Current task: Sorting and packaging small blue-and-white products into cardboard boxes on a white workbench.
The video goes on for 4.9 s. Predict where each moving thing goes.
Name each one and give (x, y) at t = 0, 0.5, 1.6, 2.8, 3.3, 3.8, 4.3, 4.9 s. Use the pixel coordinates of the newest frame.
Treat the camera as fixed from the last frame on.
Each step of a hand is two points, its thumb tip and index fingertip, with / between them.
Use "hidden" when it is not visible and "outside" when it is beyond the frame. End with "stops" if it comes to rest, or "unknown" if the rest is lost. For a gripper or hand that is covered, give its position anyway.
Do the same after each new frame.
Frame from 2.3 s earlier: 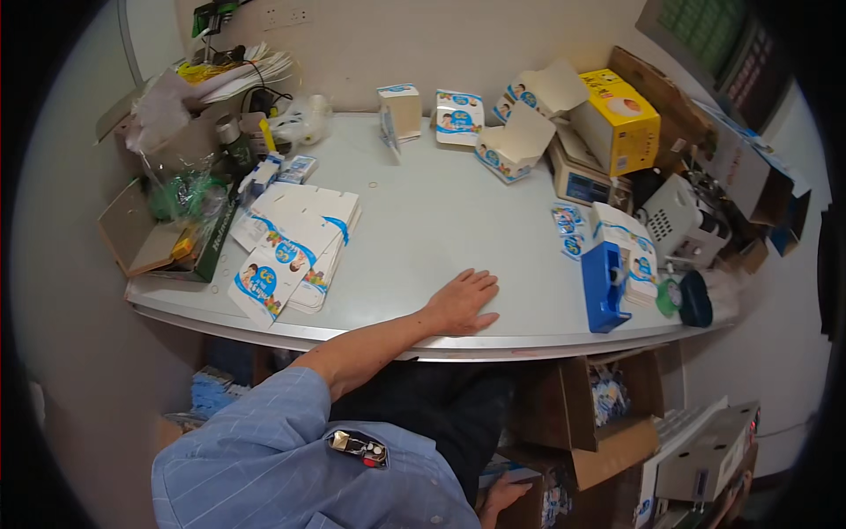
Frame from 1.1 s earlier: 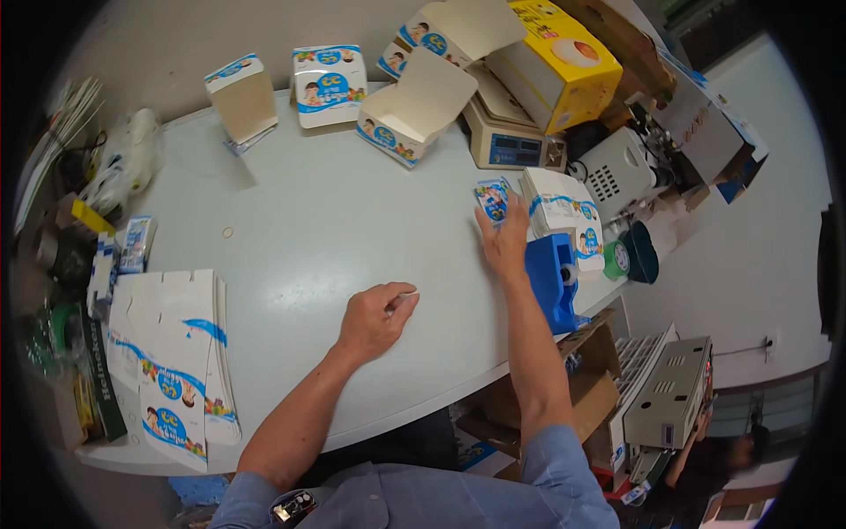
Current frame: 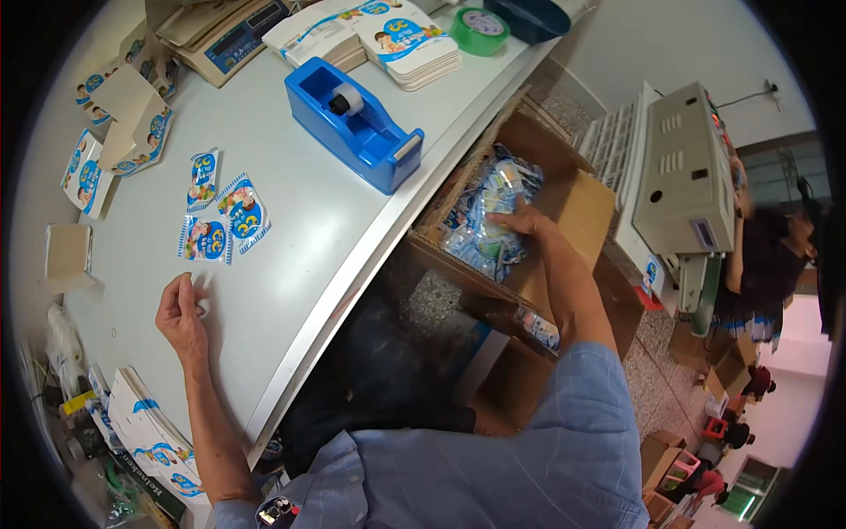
bunch of blue-and-white candy packets: hidden hidden hidden (518, 188) (573, 170) (603, 76) (189, 207) (190, 205)
left hand: (184, 280)/(189, 273) (191, 279)/(196, 272) (220, 267)/(223, 272) (200, 273)/(205, 271) (207, 264)/(212, 264) (211, 253)/(210, 245) (205, 261)/(145, 252) (230, 261)/(167, 243)
right hand: (486, 222)/(514, 195) (492, 223)/(512, 212) (482, 222)/(501, 202) (523, 195)/(527, 183) (581, 172)/(585, 159) (644, 82)/(618, 68) (193, 187)/(220, 146) (502, 231)/(525, 196)

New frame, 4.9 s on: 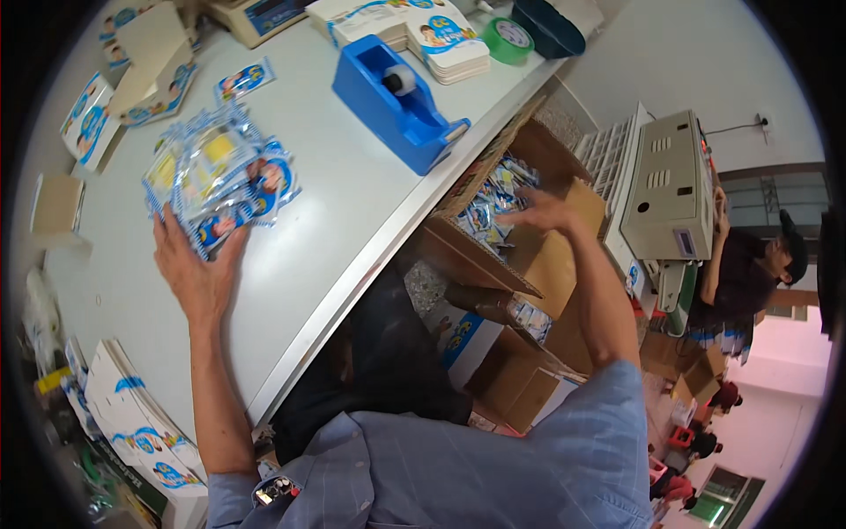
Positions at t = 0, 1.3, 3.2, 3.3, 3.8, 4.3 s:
bunch of blue-and-white candy packets: hidden hidden (605, 128) (548, 78) (245, 101) (288, 113)
left hand: (235, 230)/(167, 205) (213, 246)/(158, 218) (247, 222)/(179, 200) (246, 223)/(176, 200) (258, 233)/(183, 197) (236, 228)/(178, 195)
right hand: (500, 223)/(518, 193) (424, 248)/(419, 233) (633, 137)/(628, 102) (583, 70)/(578, 34) (235, 110)/(287, 47) (501, 131)/(515, 103)

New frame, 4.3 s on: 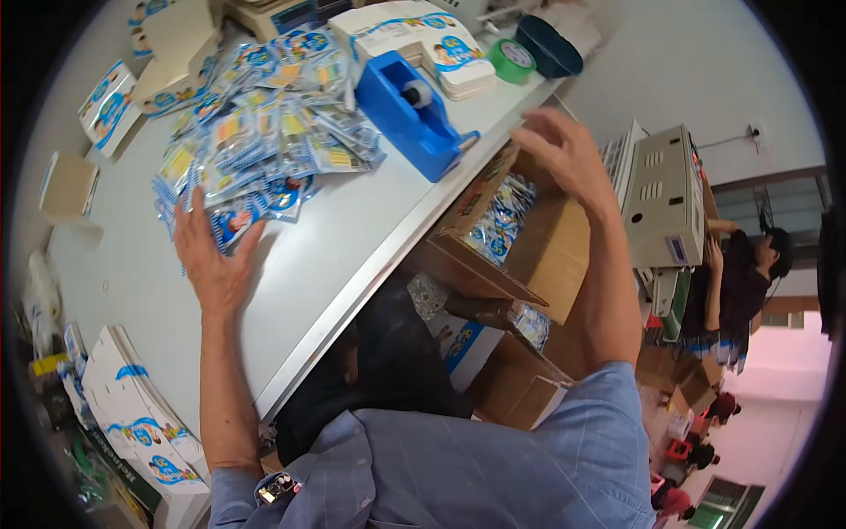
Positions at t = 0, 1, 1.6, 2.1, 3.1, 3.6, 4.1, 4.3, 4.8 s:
bunch of blue-and-white candy packets: hidden hidden hidden (546, 205) (280, 100) (257, 112) hidden hidden hidden
stack of blue-and-white candy packets: hidden hidden hidden hidden hidden hidden (214, 201) (206, 210) (203, 219)
left hand: (256, 223)/(201, 186) (212, 249)/(165, 219) (218, 243)/(179, 211) (237, 223)/(193, 195) (256, 214)/(212, 188) (252, 213)/(207, 187) (228, 217)/(187, 190) (212, 212)/(203, 192) (203, 217)/(208, 203)
right hand: (511, 143)/(523, 119) (474, 188)/(475, 179) (496, 194)/(494, 182) (552, 213)/(563, 183) (296, 113)/(271, 73) (294, 95)/(259, 90) (227, 161)/(237, 170) (215, 182)/(224, 187) (214, 245)/(217, 240)

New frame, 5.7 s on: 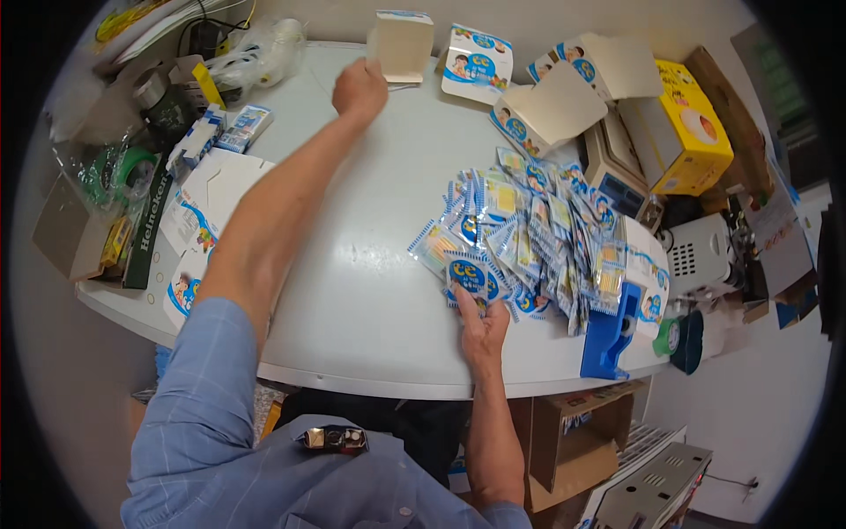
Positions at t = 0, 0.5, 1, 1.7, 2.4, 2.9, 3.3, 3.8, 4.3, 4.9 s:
open white and blue display box: (400, 49) (371, 123) (390, 142) stops
stack of blue-and-white candy packets: (473, 278) (475, 274) (454, 310) (369, 281) (375, 283) (373, 284) (412, 275) (420, 294) (422, 311) (422, 311)
small bundle of candy packets: hidden hidden hidden hidden hidden (506, 182) (461, 249) hidden hidden hidden
left hand: (383, 62)/(373, 71) (368, 22)/(354, 25) (451, 326)/(444, 290) (368, 269)/(370, 261) (373, 279)/(378, 260) (377, 282)/(380, 261) (419, 292)/(413, 276) (420, 328)/(385, 243) (415, 337)/(402, 261) (411, 332)/(401, 259)
right hand: (463, 293)/(464, 284) (460, 283)/(458, 273) (451, 323)/(439, 320) (445, 257)/(443, 235) (495, 218)/(499, 169) (506, 188)/(506, 168) (480, 259)/(475, 231) (465, 288)/(430, 260) (469, 301)/(425, 260) (454, 315)/(424, 264)

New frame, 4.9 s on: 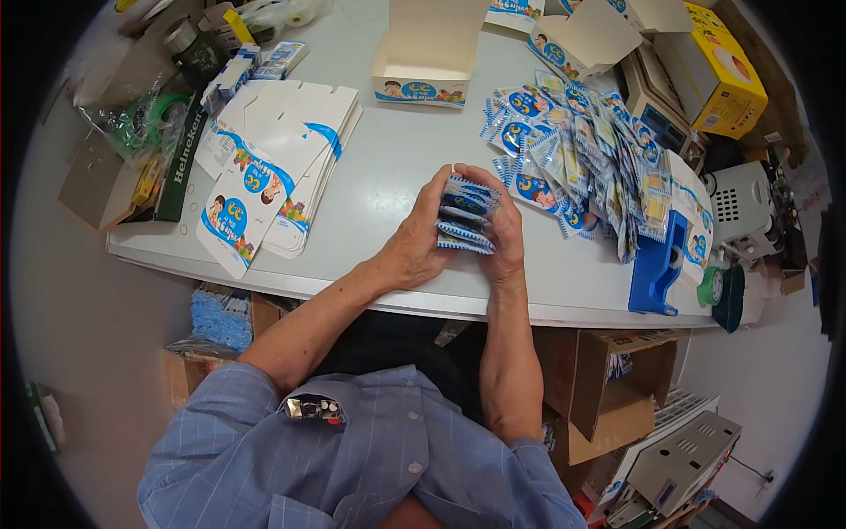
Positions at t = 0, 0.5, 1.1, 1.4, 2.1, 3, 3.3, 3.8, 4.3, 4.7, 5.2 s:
stack of blue-and-white candy packets: (467, 217) (464, 227) (458, 215) (466, 218) (474, 217) (468, 230) (459, 234) (450, 237) (460, 237) stops
candy packet with yellow sticks: hidden hidden hidden hidden hidden (468, 174) (468, 174) (465, 191) (525, 194) stops
left hand: (454, 246)/(444, 165) (451, 253)/(441, 173) (464, 250)/(449, 185) (468, 242)/(455, 197) (472, 241)/(467, 198) (465, 263)/(474, 222) (464, 262)/(459, 196) (460, 262)/(457, 212) (466, 262)/(465, 216) stops
right hand: (501, 212)/(467, 169) (490, 221)/(463, 174) (499, 203)/(462, 180) (538, 191)/(555, 167) (562, 169)/(568, 151) (498, 222)/(485, 188) (494, 222)/(469, 200) (465, 207)/(479, 193) (533, 212)/(541, 179) (517, 171)/(519, 134) (514, 164)/(518, 129)

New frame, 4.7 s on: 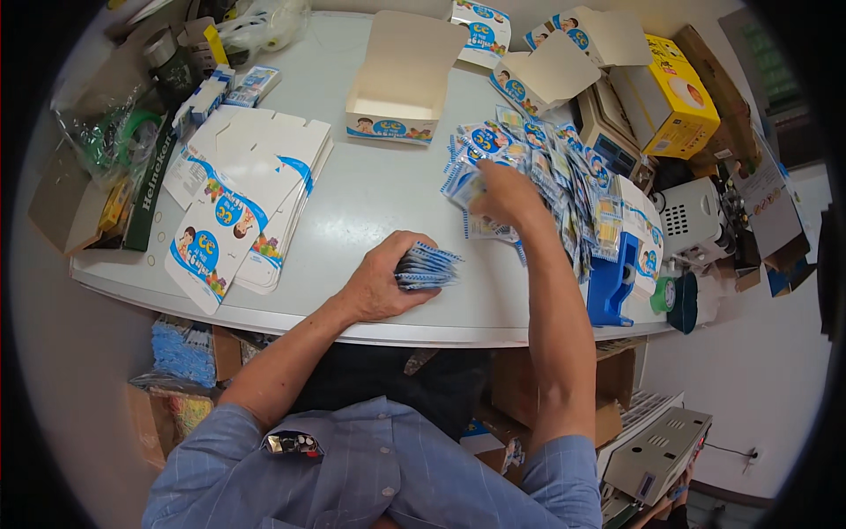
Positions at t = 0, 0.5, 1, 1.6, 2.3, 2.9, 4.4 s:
open white and blue display box: (402, 90) (402, 90) (402, 90) (402, 90) (402, 90) (402, 90) (418, 81)
stack of blue-and-white candy packets: (427, 267) (429, 268) (430, 277) (427, 272) (428, 266) (414, 282) (391, 103)
small bundle of candy packets: (467, 185) (475, 181) (477, 149) (492, 197) (495, 223) (445, 245) hidden
left hand: (435, 293)/(433, 250) (435, 292)/(433, 250) (437, 297)/(435, 254) (435, 295)/(433, 251) (432, 292)/(432, 248) (424, 305)/(414, 239) (420, 132)/(410, 120)
right hand: (477, 206)/(480, 170) (476, 200)/(481, 167) (500, 158)/(480, 134) (510, 214)/(501, 183) (484, 238)/(495, 210) (429, 268)/(439, 224) (431, 145)/(433, 136)

